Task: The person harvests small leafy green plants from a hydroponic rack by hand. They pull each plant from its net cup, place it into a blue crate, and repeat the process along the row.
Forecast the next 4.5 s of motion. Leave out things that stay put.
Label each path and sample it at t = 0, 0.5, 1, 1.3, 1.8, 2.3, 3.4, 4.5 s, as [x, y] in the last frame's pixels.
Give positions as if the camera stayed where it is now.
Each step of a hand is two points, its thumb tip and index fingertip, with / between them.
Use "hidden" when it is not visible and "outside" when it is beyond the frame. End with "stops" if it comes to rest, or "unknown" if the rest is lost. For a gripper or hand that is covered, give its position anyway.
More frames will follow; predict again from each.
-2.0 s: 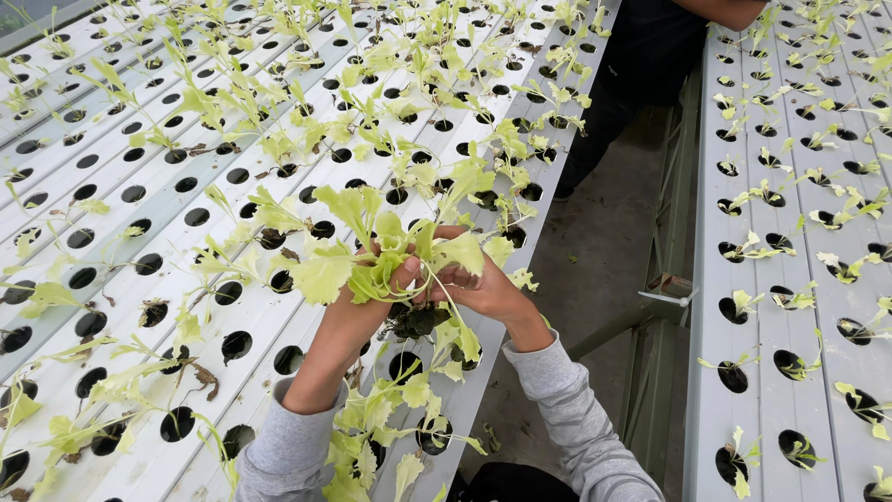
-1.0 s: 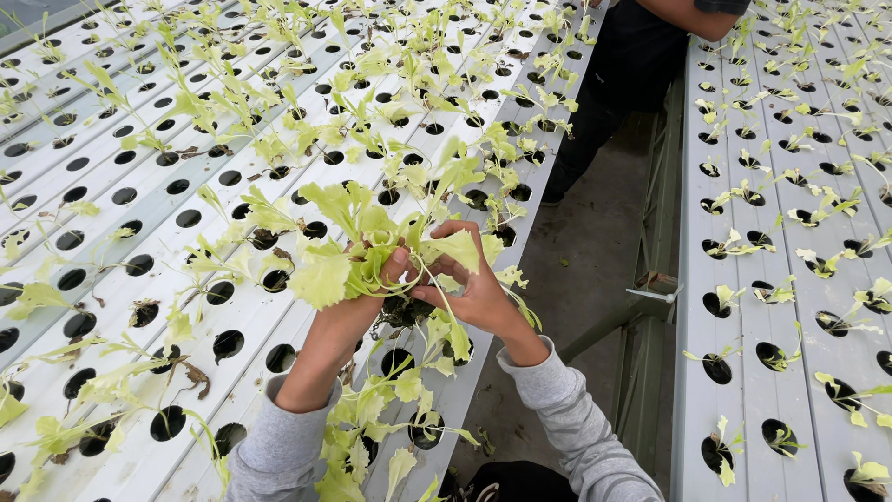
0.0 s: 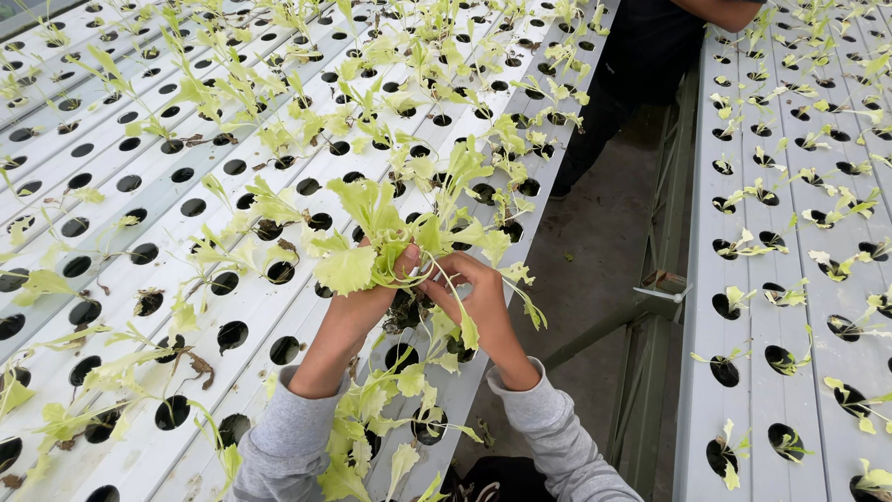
bunch of lettuce seedlings: [390, 254] [395, 259] [401, 261] [399, 260] [402, 262] [412, 269] [402, 264] [414, 267]
left hand: [419, 239]/[410, 242] [426, 251]/[423, 254] [434, 255]/[430, 253] [436, 255]/[422, 240] [438, 266]/[435, 266] [459, 276]/[458, 280] [445, 263]/[444, 261] [451, 272]/[445, 264]
right hand: [421, 281]/[427, 276] [442, 289]/[441, 284] [453, 287]/[450, 287] [467, 284]/[449, 286] [525, 263]/[508, 252] [484, 292]/[488, 272] [468, 294]/[461, 289] [556, 330]/[545, 314]

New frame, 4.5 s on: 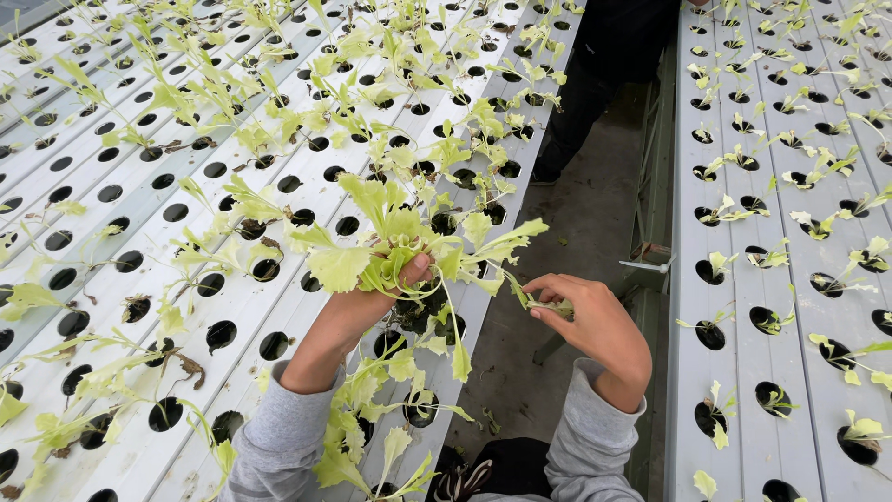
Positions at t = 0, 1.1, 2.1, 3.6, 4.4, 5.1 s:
bunch of lettuce seedlings: [390, 254] [390, 261] [399, 314] [303, 239] [286, 226] [342, 223]
left hand: [426, 256]/[423, 249] [441, 281]/[441, 249] [389, 345]/[420, 277] [282, 260]/[293, 250] [290, 245]/[276, 243] [354, 232]/[353, 219]
right hand: [537, 307]/[526, 292] [476, 277]/[480, 268] [418, 315]/[410, 303] [419, 173]/[430, 160] [432, 148]/[433, 143] [407, 210]/[398, 208]

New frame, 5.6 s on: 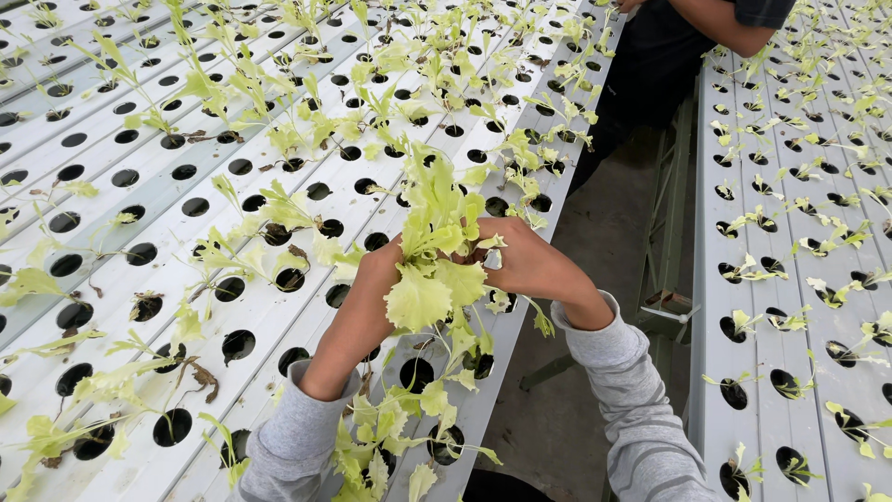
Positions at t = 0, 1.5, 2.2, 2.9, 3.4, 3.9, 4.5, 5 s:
bunch of lettuce seedlings: [436, 251] [430, 249] [450, 257] [462, 272] [502, 286] [506, 294] [490, 299] [480, 299]
left hand: [444, 279]/[432, 262] [446, 266]/[430, 271] [459, 284]/[452, 271] [467, 294]/[465, 261] [518, 316]/[498, 296] [516, 327]/[494, 315] [513, 323]/[507, 289] [511, 325]/[479, 312]
right hand: [466, 270]/[452, 257] [466, 290]/[472, 259] [490, 291]/[486, 291] [523, 319]/[518, 323] [542, 325]/[529, 327] [534, 333]/[528, 330] [574, 354]/[570, 348] [518, 365]/[537, 354]

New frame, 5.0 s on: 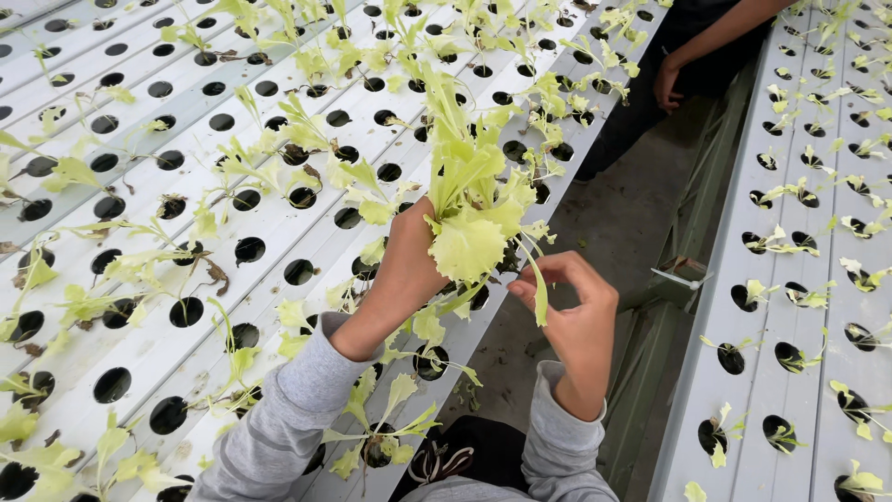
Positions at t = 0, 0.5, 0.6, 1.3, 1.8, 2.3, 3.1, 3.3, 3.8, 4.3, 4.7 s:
bunch of lettuce seedlings: [468, 206] [471, 192] [470, 189] [505, 247] [485, 258] outside outside outside outside outside outside
left hand: [494, 232]/[467, 221] [497, 209]/[469, 203] [494, 207]/[469, 196] [513, 288]/[477, 268] [469, 316]/[475, 260] outside outside outside unknown
right hand: [502, 282]/[523, 274] [495, 278]/[494, 283] [500, 284]/[500, 288] [540, 277]/[538, 265] [473, 297]/[476, 279] [88, 334]/[77, 319] outside outside outside outside outside

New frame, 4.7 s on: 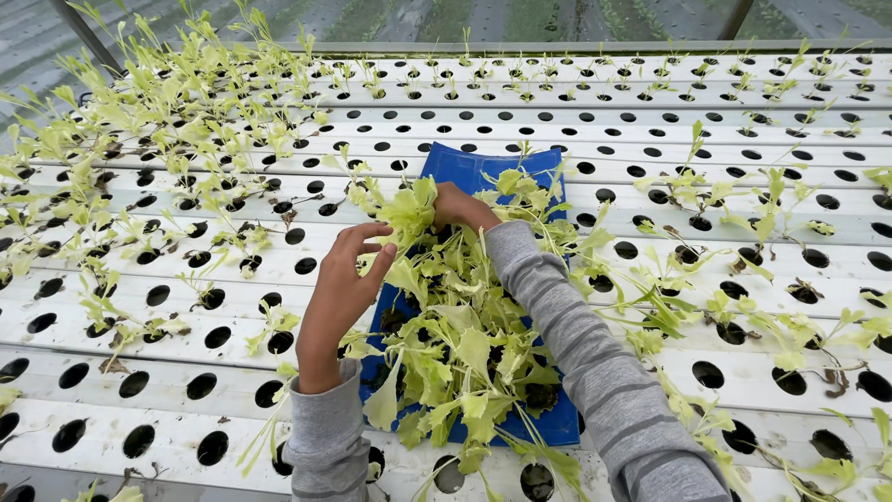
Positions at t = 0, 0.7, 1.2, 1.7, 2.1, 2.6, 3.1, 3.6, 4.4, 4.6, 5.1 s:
bunch of lettuce seedlings: [413, 212] [553, 237] hidden hidden hidden hidden hidden hidden hidden hidden hidden
left hand: [392, 242]/[391, 230] [711, 463]/[719, 396] outside/[812, 473] outside outside outside outside outside outside outside outside
right hand: [435, 231]/[424, 200] [628, 304]/[618, 272] [864, 499]/[849, 454] outside outside outside outside outside outside outside outside

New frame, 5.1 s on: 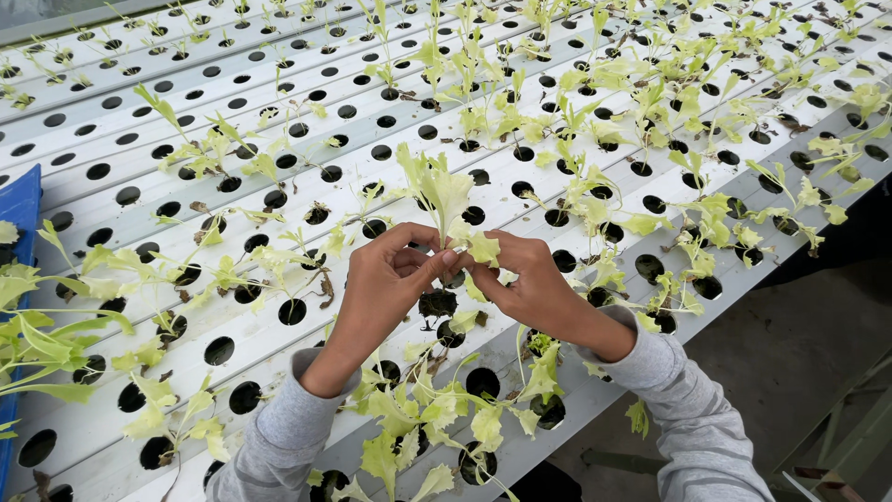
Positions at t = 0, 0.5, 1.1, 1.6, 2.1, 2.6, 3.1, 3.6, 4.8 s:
single lettuce seedling: [440, 220] [467, 227] [524, 258] [579, 274] [602, 295] [617, 327] [614, 328] [537, 279] [584, 192]
left hand: [451, 255]/[445, 252] [475, 266]/[466, 265] [526, 297]/[516, 294] [574, 316]/[562, 312] [597, 339]/[587, 333] [608, 360]/[602, 355] [600, 361]/[588, 352] [536, 307]/[539, 300] [568, 218]/[559, 214]
right hand: [467, 260]/[454, 264] [506, 280]/[505, 294] [553, 317]/[543, 327] [604, 345]/[596, 357] [611, 355]/[620, 359] [620, 366]/[599, 371] [677, 443]/[668, 440] [696, 476]/[683, 439] [708, 270]/[697, 255]

